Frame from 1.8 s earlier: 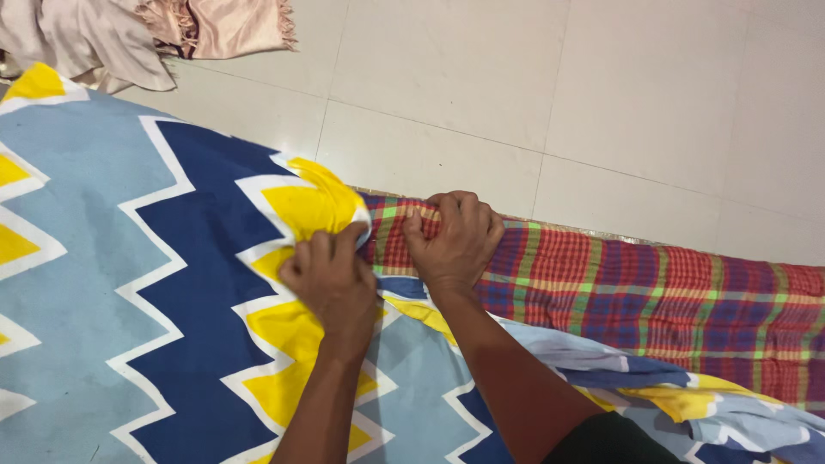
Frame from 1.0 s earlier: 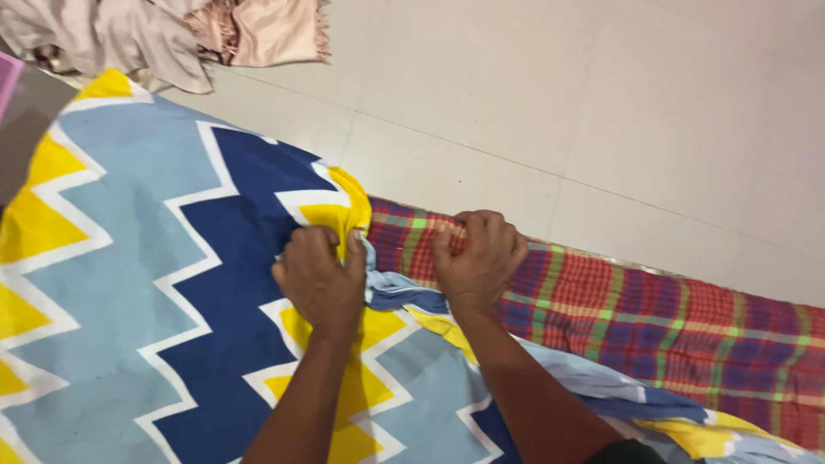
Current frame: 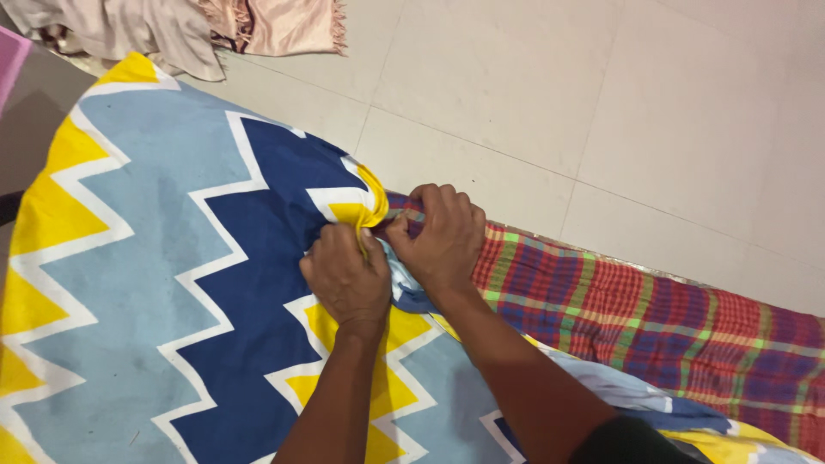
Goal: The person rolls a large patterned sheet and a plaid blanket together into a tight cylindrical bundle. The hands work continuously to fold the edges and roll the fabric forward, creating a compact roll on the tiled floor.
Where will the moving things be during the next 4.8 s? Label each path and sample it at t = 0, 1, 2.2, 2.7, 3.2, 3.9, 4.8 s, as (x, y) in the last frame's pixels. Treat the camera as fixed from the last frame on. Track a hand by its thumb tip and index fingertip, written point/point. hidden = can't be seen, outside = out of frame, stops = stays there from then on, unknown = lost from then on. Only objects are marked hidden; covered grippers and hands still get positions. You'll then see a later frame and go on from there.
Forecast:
blue, yellow and white zigzag sheet: (245, 290) (238, 273) (240, 288) (247, 291) (255, 294) (243, 296) (240, 281)
left hand: (368, 229)/(358, 239) (327, 236)/(334, 180) (345, 226)/(324, 186) (355, 219)/(328, 183) (352, 215)/(332, 192) (337, 216)/(329, 227) (325, 216)/(304, 179)
right hand: (400, 218)/(415, 203) (411, 212)/(421, 203) (414, 209)/(424, 197) (369, 277)/(374, 274) (369, 208)/(374, 182) (356, 208)/(380, 183) (354, 202)/(379, 178)

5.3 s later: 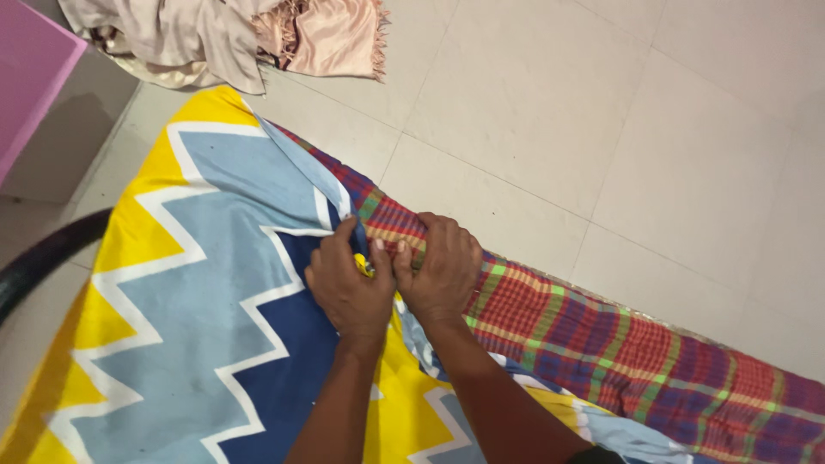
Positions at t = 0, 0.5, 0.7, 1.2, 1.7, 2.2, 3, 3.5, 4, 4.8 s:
blue, yellow and white zigzag sheet: (277, 316) (261, 330) (249, 334) (241, 344) (244, 344) (248, 340) (249, 334) (253, 332) (250, 319) (241, 322)
left hand: (376, 237)/(353, 217) (326, 244)/(312, 255) (315, 247)/(302, 265) (315, 244)/(299, 262) (319, 243)/(304, 261) (313, 251)/(290, 220) (320, 252)/(303, 220) (323, 248)/(305, 216) stops
right hand: (399, 240)/(424, 215) (405, 242)/(425, 218) (401, 244)/(421, 220) (365, 281)/(414, 226) (336, 314)/(347, 309) (331, 248)/(324, 212) (319, 230)/(344, 182) (324, 230)/(342, 174) (322, 221)/(338, 170) (326, 218)/(341, 171)

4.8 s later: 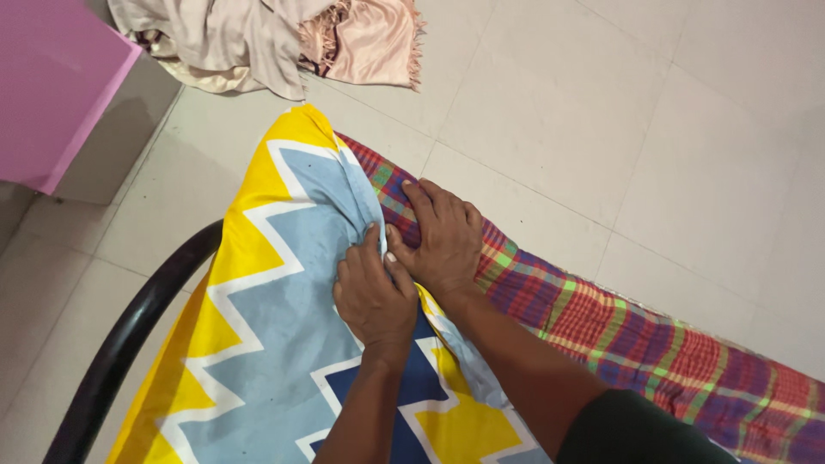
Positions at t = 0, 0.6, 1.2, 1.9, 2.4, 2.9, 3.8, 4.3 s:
blue, yellow and white zigzag sheet: (316, 329) (314, 346) (304, 347) (311, 353) (316, 358) (307, 345) (312, 347) (315, 347)
left hand: (394, 253)/(375, 225) (375, 231)/(358, 237) (334, 234)/(317, 207) (344, 222)/(340, 241) (341, 233)/(315, 204) (352, 235)/(342, 240) (354, 229)/(328, 196) (353, 230)/(347, 222)
right hand: (391, 229)/(408, 184) (399, 234)/(423, 189) (403, 234)/(427, 191) (391, 228)/(413, 173) (367, 222)/(390, 164) (370, 216)/(392, 161) (374, 213)/(393, 160) (376, 208)/(395, 160)

